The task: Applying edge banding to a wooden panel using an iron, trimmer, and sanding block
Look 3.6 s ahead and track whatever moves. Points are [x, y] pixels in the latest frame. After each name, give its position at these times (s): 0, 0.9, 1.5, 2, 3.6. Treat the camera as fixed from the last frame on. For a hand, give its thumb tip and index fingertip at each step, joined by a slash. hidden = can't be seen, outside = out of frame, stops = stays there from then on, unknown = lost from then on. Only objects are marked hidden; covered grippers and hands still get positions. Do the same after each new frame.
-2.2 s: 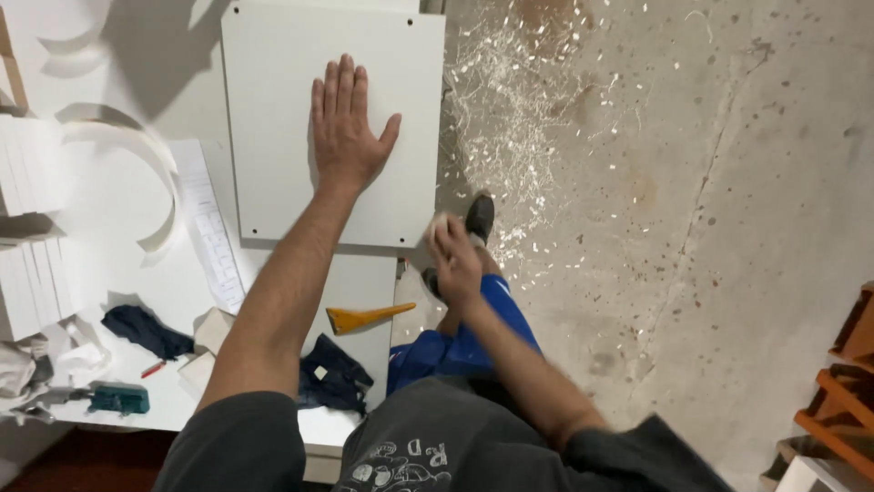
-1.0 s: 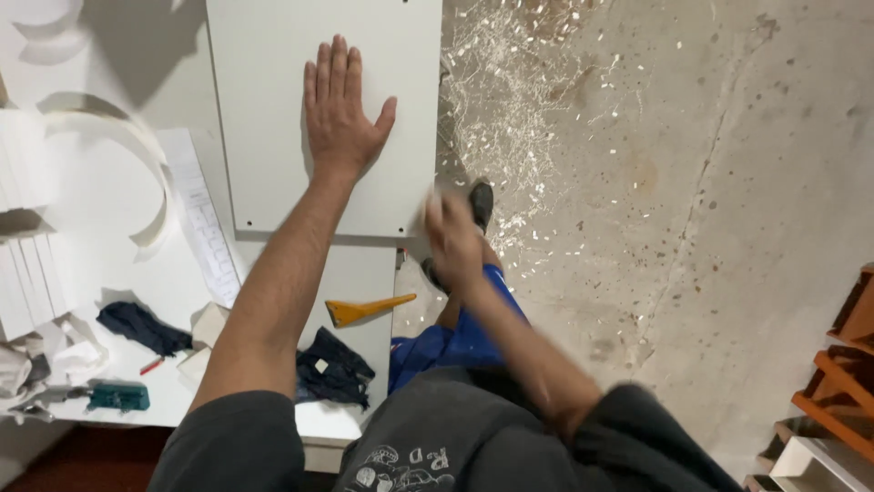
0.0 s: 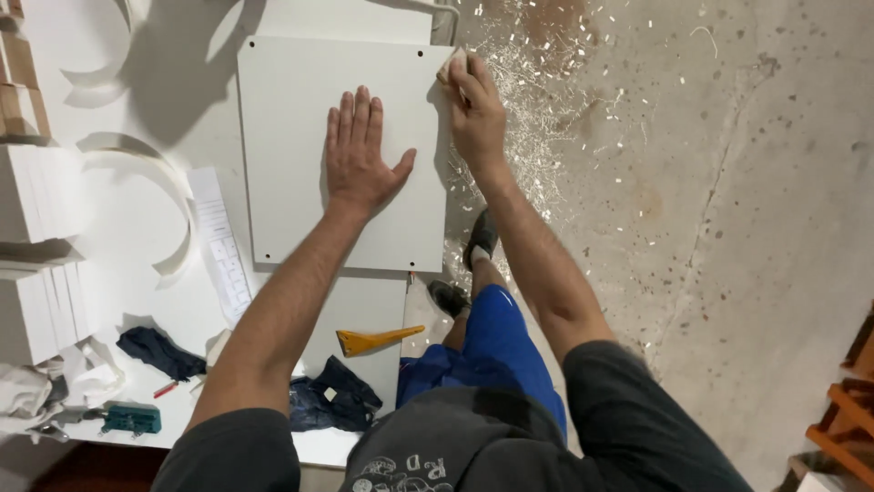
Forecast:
sanding block: [455, 66] [457, 107] [446, 136] [441, 194] hidden
right hand: [446, 94]/[446, 95] [442, 110]/[450, 89] [440, 154]/[447, 123] [437, 204]/[439, 183] [460, 77]/[449, 65]

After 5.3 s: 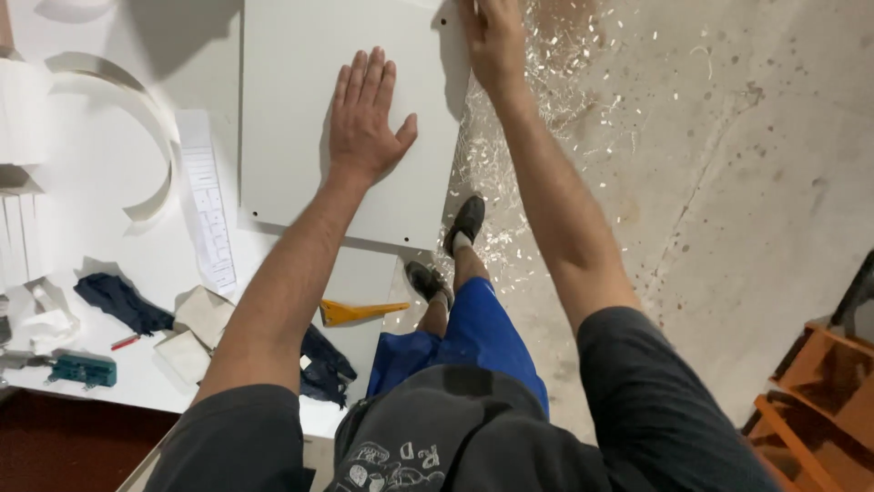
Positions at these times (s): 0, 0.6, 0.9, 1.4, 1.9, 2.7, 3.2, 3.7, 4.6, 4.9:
yellow scraper: [355, 312] [355, 312] [355, 312] [355, 312] [355, 312] [385, 303] [400, 288] [411, 267] [432, 183] [464, 84]
left hand: [411, 113]/[389, 58] [402, 110]/[384, 59] [402, 112]/[386, 60] [403, 116]/[385, 65] [407, 113]/[388, 62] [398, 291]/[392, 294] [307, 230]/[300, 233] [374, 202]/[320, 142] stops
right hand: [466, 16]/outside [322, 280]/[315, 276] [424, 212]/[443, 187] outside [428, 270]/[422, 263] [403, 311]/[398, 294] [397, 290]/[394, 287] [412, 257]/[405, 258] [434, 171]/[426, 168] [470, 69]/[461, 71]

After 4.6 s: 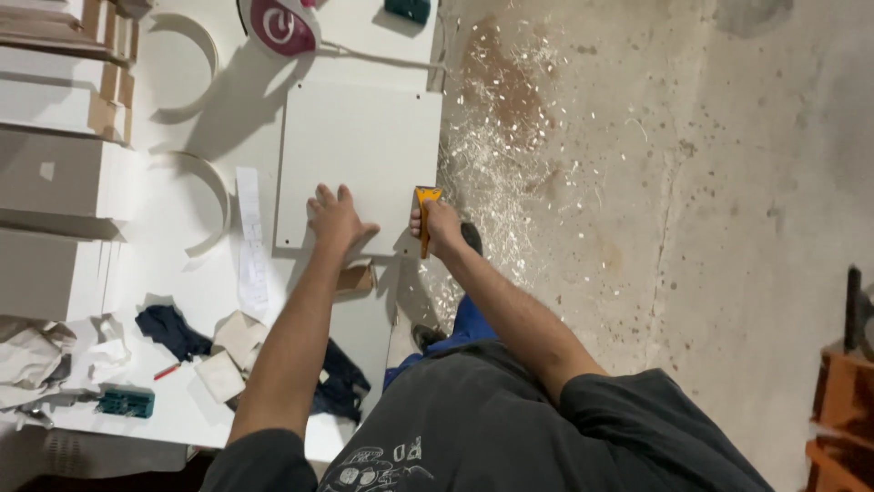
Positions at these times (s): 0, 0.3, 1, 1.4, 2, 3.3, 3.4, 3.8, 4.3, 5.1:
white square panel with corner holes: [359, 171] [360, 173] [360, 161] stops
sanding block: [355, 279] [355, 279] [355, 279] [355, 279] [355, 279] [355, 279] [358, 268] [352, 262] [458, 218] [447, 207]
yellow scraper: [426, 212] [443, 131] [393, 26] stops
left hand: [380, 231]/[340, 190] [383, 228]/[343, 189] [456, 202]/[424, 173] [453, 252]/[430, 253] [430, 235]/[440, 239] [344, 287]/[339, 291] [334, 285]/[329, 289] [320, 264]/[324, 273] [402, 166]/[387, 147] [412, 161]/[391, 128]
right hand: [426, 203]/[420, 204] [445, 127]/[439, 132] [409, 90]/[389, 75] [461, 82]/[462, 81] [444, 90]/[452, 98] [419, 215]/[410, 199] [392, 269]/[369, 241] [348, 274]/[346, 255] [463, 201]/[456, 191] [437, 220]/[437, 205]

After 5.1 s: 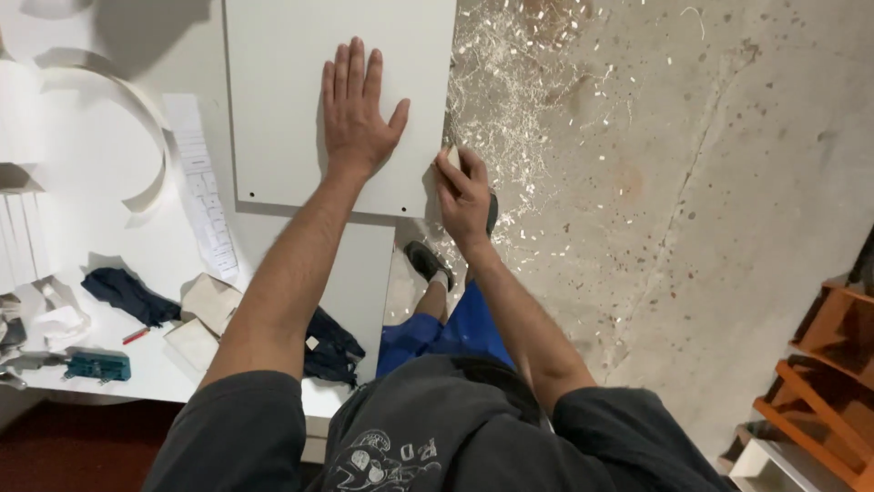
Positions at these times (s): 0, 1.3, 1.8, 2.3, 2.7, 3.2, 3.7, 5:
sanding block: [452, 161] [464, 61] outside [438, 207] [451, 66] [446, 117] hidden [350, 266]
left hand: [407, 99]/[377, 49] [416, 110]/[393, 53] [415, 110]/[392, 53] [411, 101]/[391, 49] [408, 109]/[390, 56] [406, 107]/[390, 59] [381, 117]/[370, 86] [466, 196]/[444, 165]
right hand: [439, 181]/[439, 163] [451, 45]/[452, 23] [454, 11]/outside [432, 196]/[431, 178] [440, 59]/[448, 55] [440, 124]/[434, 110] [346, 296]/[336, 280] [455, 17]/[461, 40]

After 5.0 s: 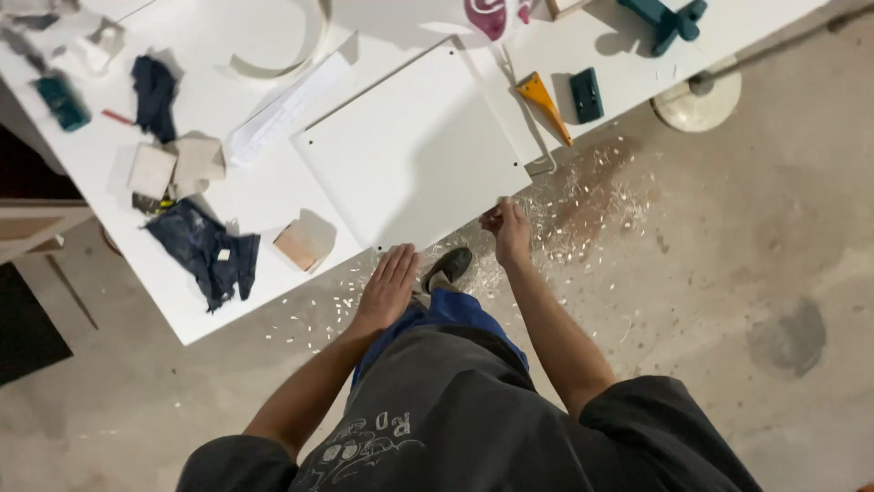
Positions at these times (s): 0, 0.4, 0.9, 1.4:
left hand: [412, 283]/[420, 256] [407, 301]/[398, 305] [447, 309]/[428, 271] [383, 233]/[383, 244]
right hand: [504, 199]/[496, 211] [437, 253]/[427, 231] [427, 253]/[402, 254] [467, 230]/[447, 195]

